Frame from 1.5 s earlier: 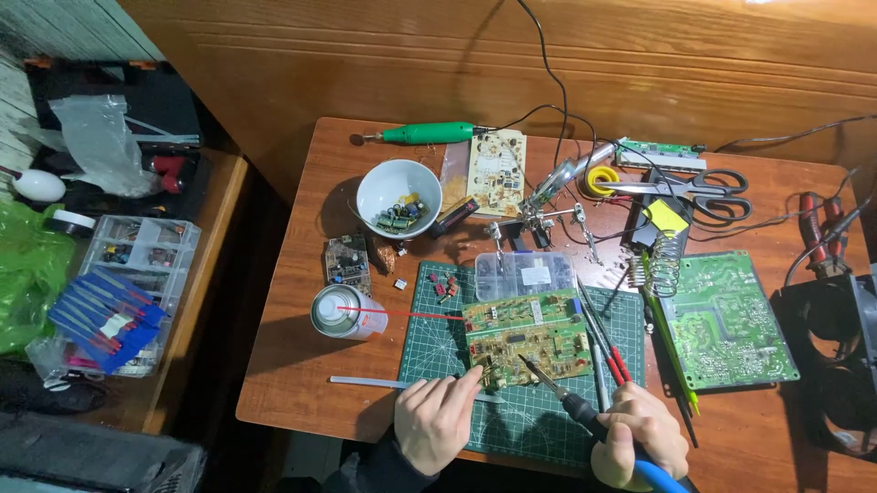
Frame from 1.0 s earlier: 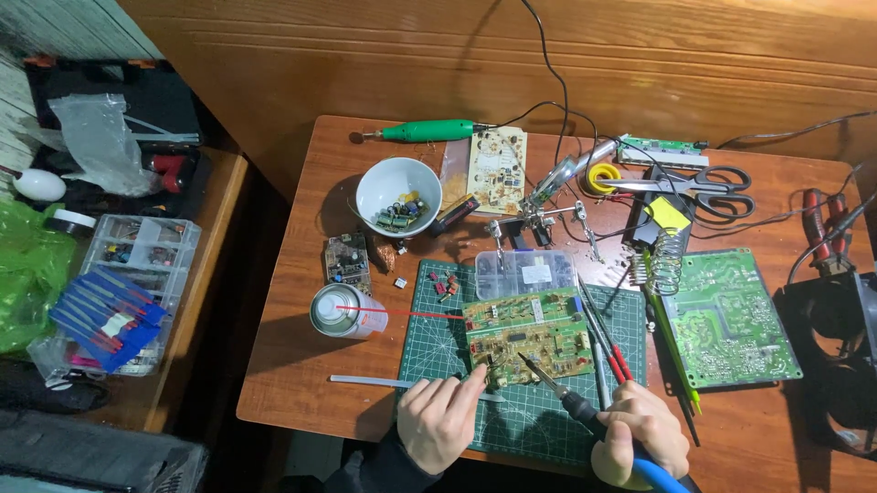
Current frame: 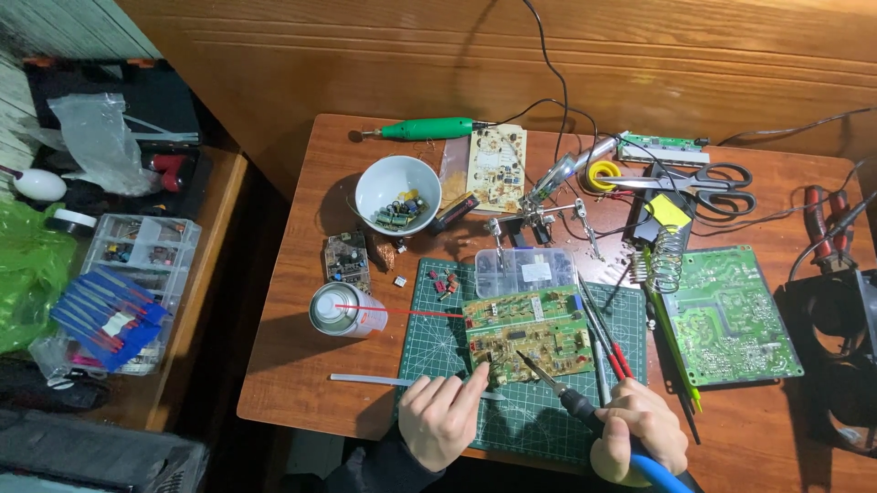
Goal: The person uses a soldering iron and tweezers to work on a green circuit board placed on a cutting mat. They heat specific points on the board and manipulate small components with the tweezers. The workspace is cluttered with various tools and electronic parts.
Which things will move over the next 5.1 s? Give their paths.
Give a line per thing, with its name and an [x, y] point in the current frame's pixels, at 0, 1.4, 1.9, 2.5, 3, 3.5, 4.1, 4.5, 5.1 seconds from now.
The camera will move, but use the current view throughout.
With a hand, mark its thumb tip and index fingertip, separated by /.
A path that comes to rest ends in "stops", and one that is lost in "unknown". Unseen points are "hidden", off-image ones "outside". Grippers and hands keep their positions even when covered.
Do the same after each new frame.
black tweezers: [489, 364] [524, 398] [528, 395] [514, 392] [484, 362] [487, 361] [489, 363] [493, 361] [489, 373]
left hand: [483, 380]/[486, 363] [522, 397]/[504, 412] [523, 399]/[507, 414] [510, 403]/[510, 390] [480, 378]/[480, 360] [480, 371]/[483, 356] [485, 375]/[485, 357] [488, 367]/[488, 357] [487, 381]/[482, 369]
right hand: [613, 410]/[603, 424] [635, 421]/[618, 420] [632, 420]/[615, 419] [630, 418]/[614, 422] [621, 417]/[606, 420] [595, 408]/[585, 422] [591, 410]/[583, 424] [590, 408]/[582, 423] [603, 407]/[592, 421]

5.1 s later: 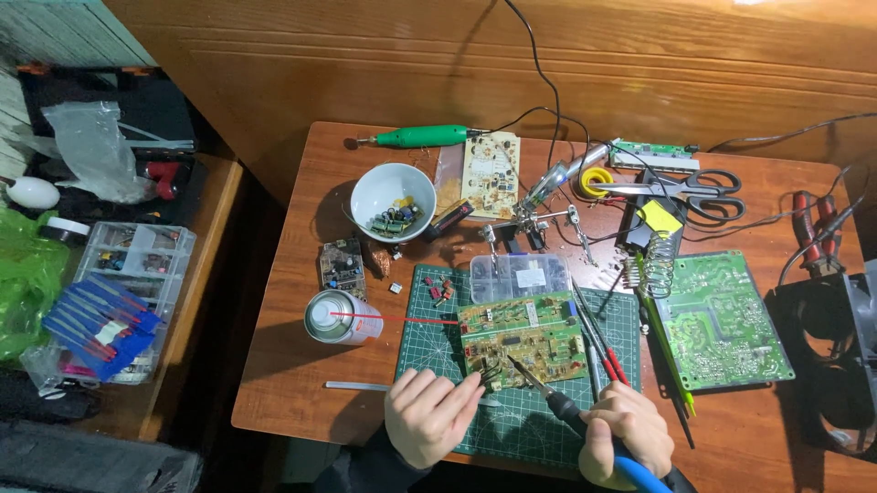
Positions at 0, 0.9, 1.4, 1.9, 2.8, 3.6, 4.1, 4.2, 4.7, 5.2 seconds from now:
blue-handled soldering iron: [566, 409] [562, 404] [562, 405] [560, 409] [546, 411] stops
left hand: [482, 387]/[477, 375] [487, 386]/[481, 382] [488, 385]/[482, 380] [489, 384]/[481, 381] [487, 394]/[477, 395] stops
right hand: [596, 412]/[586, 426] [590, 409]/[582, 423] [589, 412]/[581, 422] [589, 410]/[582, 431] [563, 414]/[566, 436] [557, 416]/[561, 431] stops

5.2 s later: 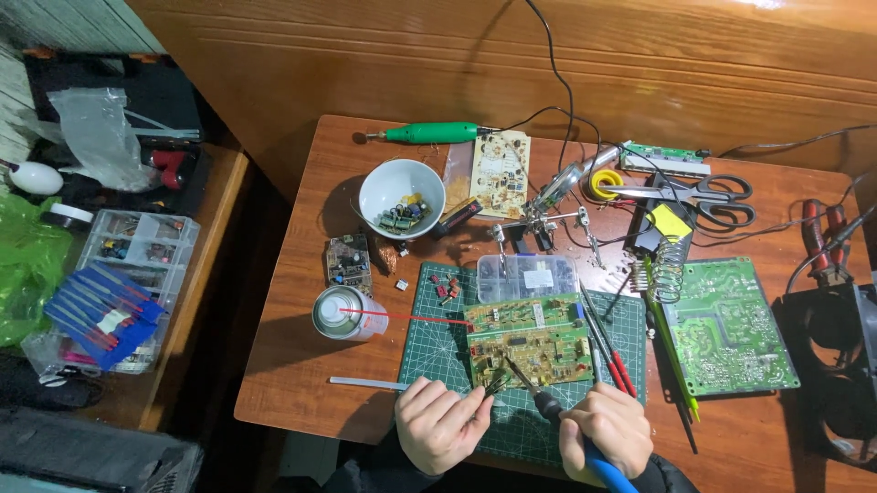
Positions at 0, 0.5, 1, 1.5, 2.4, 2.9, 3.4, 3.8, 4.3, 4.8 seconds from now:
left hand: [493, 396]/[482, 393] [492, 395]/[482, 392] [490, 393]/[482, 392] [489, 392]/[482, 388] [491, 381]/[484, 373] [493, 383]/[487, 376] [493, 382]/[488, 378] [492, 390]/[484, 387] stops
right hand: [566, 413]/[566, 432] [568, 411]/[569, 430] [572, 409]/[572, 428] [587, 415]/[579, 432] [588, 410]/[581, 429] [587, 406]/[579, 427] [580, 397]/[572, 420] stops

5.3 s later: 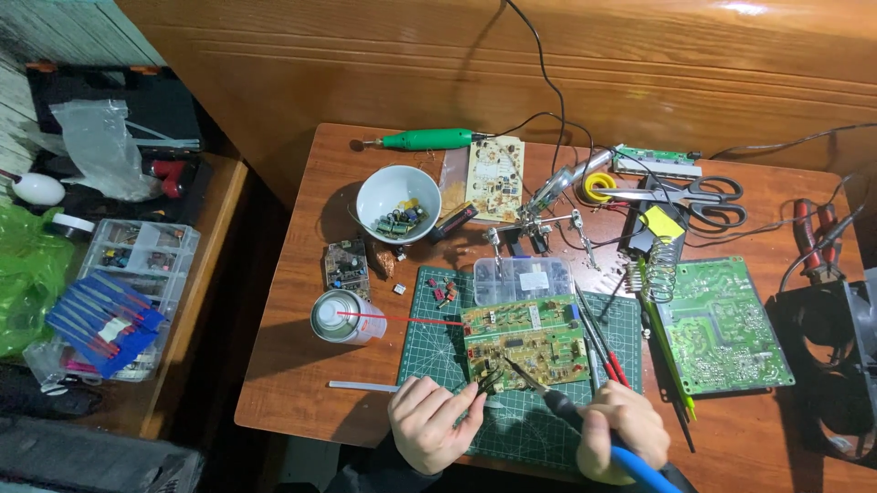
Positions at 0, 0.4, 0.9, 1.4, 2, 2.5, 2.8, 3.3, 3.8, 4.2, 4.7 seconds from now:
blue-handled soldering iron: [563, 407] [599, 417] [596, 417] [593, 415] [593, 414] [580, 407] [570, 404] [561, 403] stops
black tweezers: [484, 385] [503, 407] [550, 406] [548, 404] [501, 402] [484, 382] stops
left hand: [484, 393]/[478, 387] [511, 408]/[500, 405] [554, 416]/[531, 426] [553, 418]/[540, 413] [502, 411]/[491, 400] [487, 394]/[478, 383] stops
right hand: [602, 412]/[591, 434] [659, 449]/[625, 428] [652, 445]/[622, 425] [643, 435]/[620, 422] [645, 431]/[623, 424] [614, 412]/[604, 422] [598, 406]/[591, 425] [586, 400]/[580, 425] [580, 399]/[578, 424] stops

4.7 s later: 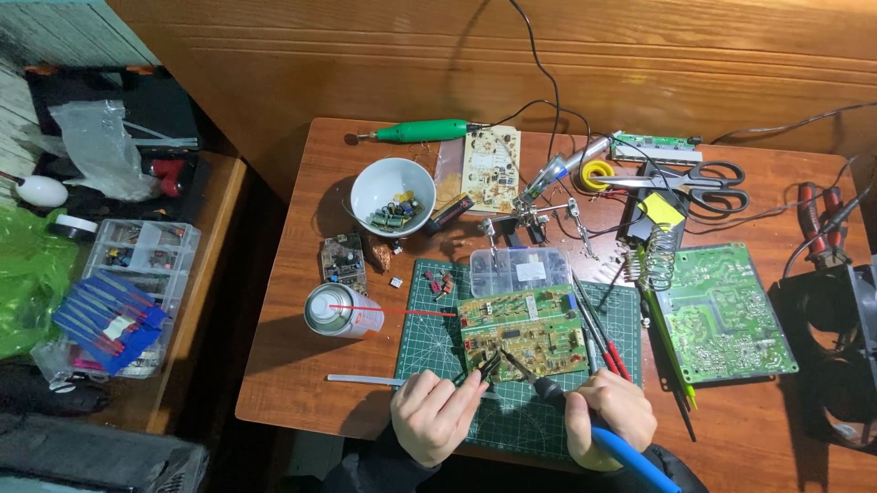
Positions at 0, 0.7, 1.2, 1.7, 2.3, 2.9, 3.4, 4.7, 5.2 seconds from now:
left hand: [486, 384]/[479, 373] [486, 384]/[479, 374] [485, 383]/[477, 374] [486, 383]/[478, 372] [486, 381]/[478, 371] [482, 382]/[473, 376] [477, 382]/[470, 374] [471, 380]/[461, 371] [470, 380]/[460, 371]

